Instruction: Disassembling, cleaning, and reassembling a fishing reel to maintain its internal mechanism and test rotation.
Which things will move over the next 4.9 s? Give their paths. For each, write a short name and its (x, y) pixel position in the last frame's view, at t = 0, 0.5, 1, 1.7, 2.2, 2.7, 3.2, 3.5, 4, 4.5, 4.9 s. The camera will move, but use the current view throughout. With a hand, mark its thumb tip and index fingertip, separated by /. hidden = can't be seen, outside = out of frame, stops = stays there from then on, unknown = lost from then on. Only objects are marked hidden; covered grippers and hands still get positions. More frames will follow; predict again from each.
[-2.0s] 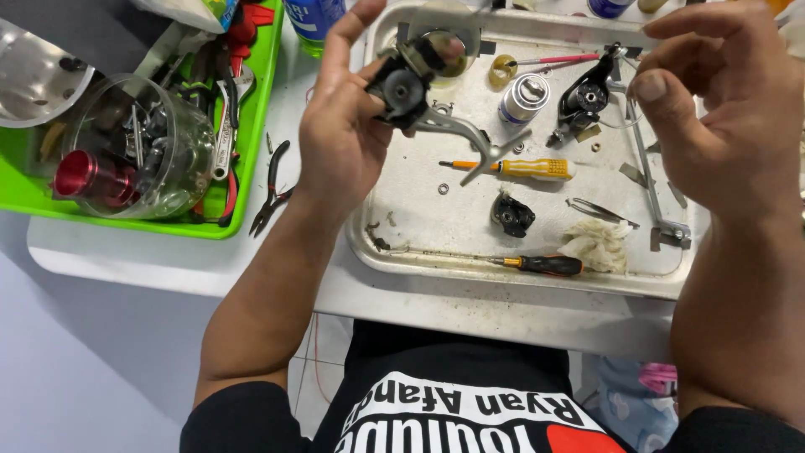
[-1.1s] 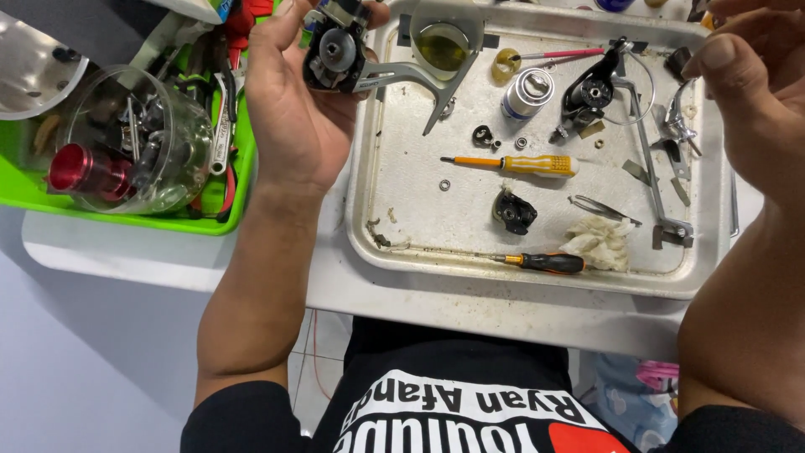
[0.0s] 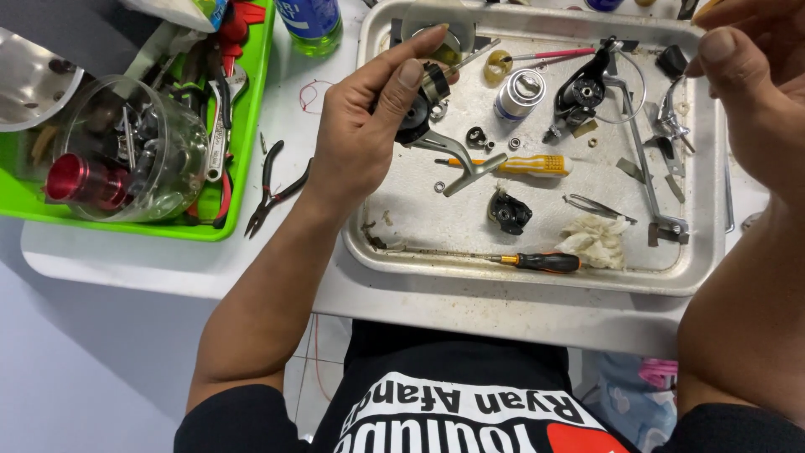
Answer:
fishing reel body with silver foot: (418, 111) (429, 120) (453, 125) (461, 122) (525, 65) (418, 205) stops
crumpled stained tissue: (592, 242) (592, 242) (592, 242) (592, 242) (592, 242) (592, 242) (592, 242) (597, 236) (647, 161) (753, 63) outside
left hand: (418, 70)/(437, 31) (420, 77)/(440, 32) (431, 90)/(444, 73) (439, 88)/(435, 76) (322, 33)/(323, 11) (280, 25)/(282, 13) (347, 50)/(351, 31) (393, 71)/(397, 58) (580, 200)/(586, 139) (683, 64)/(643, 90) (706, 62)/(683, 67)
right hand: (713, 41)/(703, 26) (559, 137)/(567, 116) (476, 173)/(480, 162) (493, 159)/(494, 129) (540, 118)/(548, 113) (450, 228)/(482, 231) (462, 243)/(477, 214) (575, 248)/(583, 214) (633, 154)/(640, 129) (630, 96)/(681, 75) (730, 86)/(717, 101)

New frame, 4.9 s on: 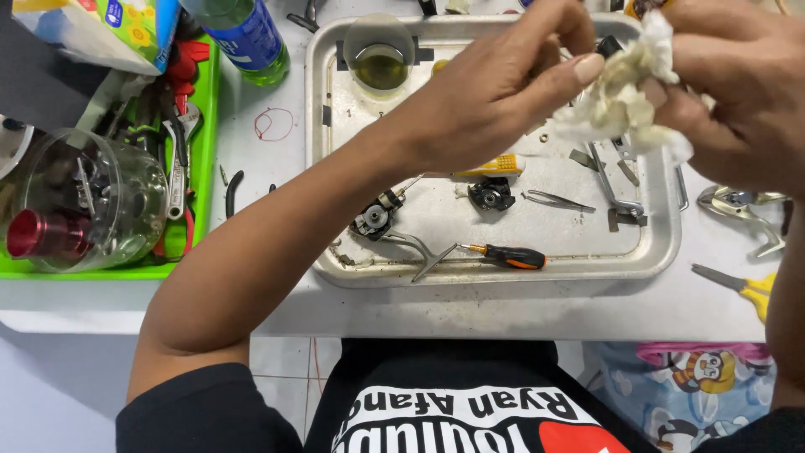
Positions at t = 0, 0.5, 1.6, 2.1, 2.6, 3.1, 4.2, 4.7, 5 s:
fishing reel body with silver foot: (377, 219) (377, 219) (377, 219) (375, 215) (406, 198) (409, 194) (412, 191) (411, 199) (402, 223)
crumpled stained tissue: (625, 91) (586, 233) (541, 233) stops
left hand: (593, 63)/(584, 66) (393, 95)/(386, 99) (362, 135)/(364, 127) (353, 130)/(355, 130) (385, 149)/(391, 173) (393, 175)/(398, 177) (402, 196)/(391, 182) (385, 170)/(388, 149) (344, 110)/(335, 102)
right hand: (637, 78)/(634, 90) (578, 218)/(584, 203) (469, 190)/(476, 178) (412, 244)/(425, 239) (439, 212)/(438, 200) (441, 205)/(438, 194) (449, 197)/(450, 185) (448, 204)/(451, 194) (436, 234)/(451, 222)

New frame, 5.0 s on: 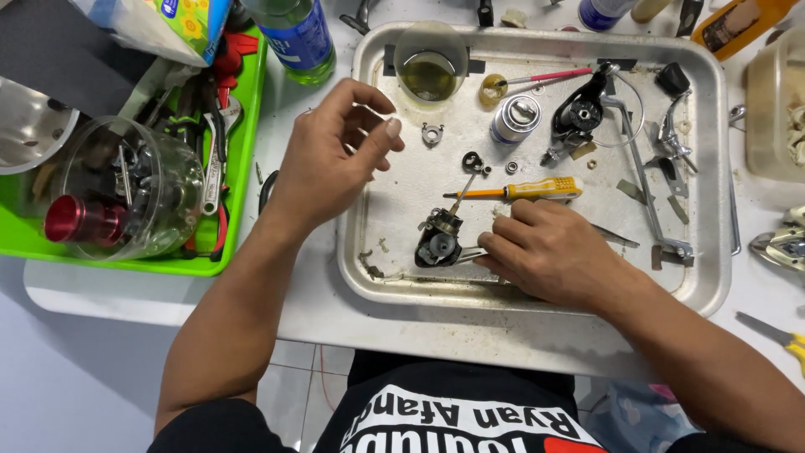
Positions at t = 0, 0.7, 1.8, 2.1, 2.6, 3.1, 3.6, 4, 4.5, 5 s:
fishing reel body with silver foot: (440, 243) (414, 251) stops
clear plastic cup of yellowish liquid: (430, 65) (430, 65) (446, 3) (423, 63) (428, 72) stops
left hand: (400, 127)/(389, 117) (336, 88)/(328, 81) (359, 102)/(356, 108) (365, 105)/(361, 109) (367, 105)/(364, 112) stops
right hand: (474, 257)/(491, 246) (444, 171)/(455, 146) (476, 17)/(496, 10) (441, 92)/(450, 81) (528, 61)/(534, 59) (660, 95)/(680, 67) (702, 82)/(692, 67) (689, 65)/(682, 58) (676, 71)/(658, 61) (623, 87)/(608, 64)

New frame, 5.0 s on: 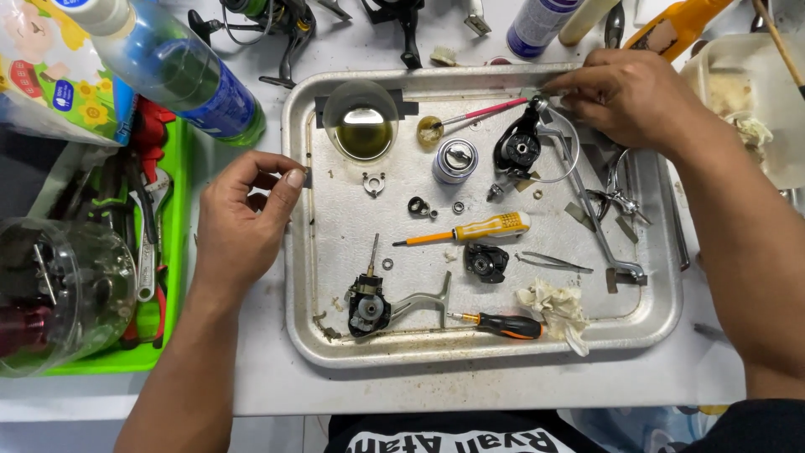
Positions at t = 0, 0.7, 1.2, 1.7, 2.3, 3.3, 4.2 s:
silver reel handle with black knob: (614, 182) (614, 182) (614, 182) (614, 182) (614, 182) (678, 134) (627, 180)
right hand: (562, 109)/(546, 87) (602, 91)/(582, 79) (587, 98)/(579, 87) (565, 101)/(572, 88) (598, 114)/(600, 90) (698, 151)/(709, 150) (639, 210)/(653, 208)

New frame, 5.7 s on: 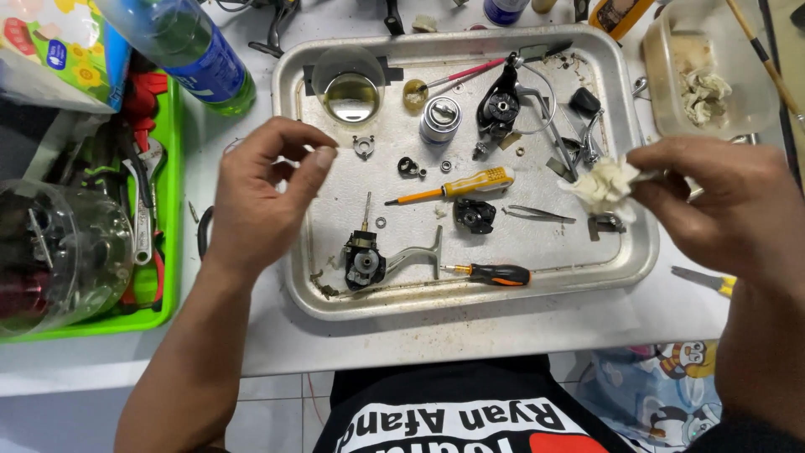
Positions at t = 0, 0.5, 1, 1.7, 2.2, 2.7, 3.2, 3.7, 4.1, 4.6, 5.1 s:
crumpled stained tissue: (604, 184) (462, 136) (479, 120) (514, 169) (491, 180) (497, 193) (467, 209) (470, 228) (440, 227) (435, 278) (534, 301)
left hand: (330, 153)/(332, 151) (465, 122)/(452, 132) (461, 110)/(468, 136) (517, 149)/(512, 132) (475, 140)/(504, 135) (506, 127)/(500, 123) (452, 201)/(469, 172) (471, 220)/(464, 206) (447, 195)/(441, 180) (463, 220)/(462, 211) (469, 266)/(478, 232)
right hand: (631, 187)/(626, 166) (479, 109)/(504, 96) (457, 125)/(490, 94) (516, 149)/(536, 127) (506, 109)/(519, 92) (513, 122)/(526, 104) (480, 194)/(480, 175) (452, 201)/(466, 194) (464, 187)/(464, 168) (461, 227)/(461, 225) (526, 258)/(531, 248)

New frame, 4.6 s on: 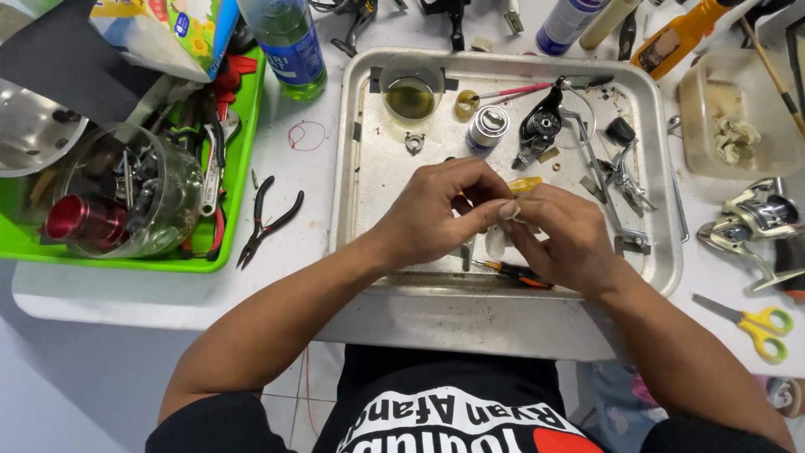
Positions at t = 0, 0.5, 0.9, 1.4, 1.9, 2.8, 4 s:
fishing reel body with silver foot: (410, 243) (410, 243) (410, 243) (410, 243) (410, 243) (437, 228) (469, 194)
crumpled stained tissue: (506, 220) (585, 259) (623, 242) (600, 227) (600, 227) (600, 227) hidden
left hand: (511, 205)/(510, 198) (512, 247)/(522, 220) (422, 135)/(423, 123) (385, 113)/(381, 118) (393, 119)/(380, 133) (423, 142)/(422, 146) (453, 192)/(442, 194)
right hand: (503, 219)/(503, 216) (560, 254)/(566, 246) (612, 265)/(622, 240) (580, 149)/(590, 159) (542, 181)/(534, 157) (468, 228)/(463, 222) (510, 187)/(507, 186)

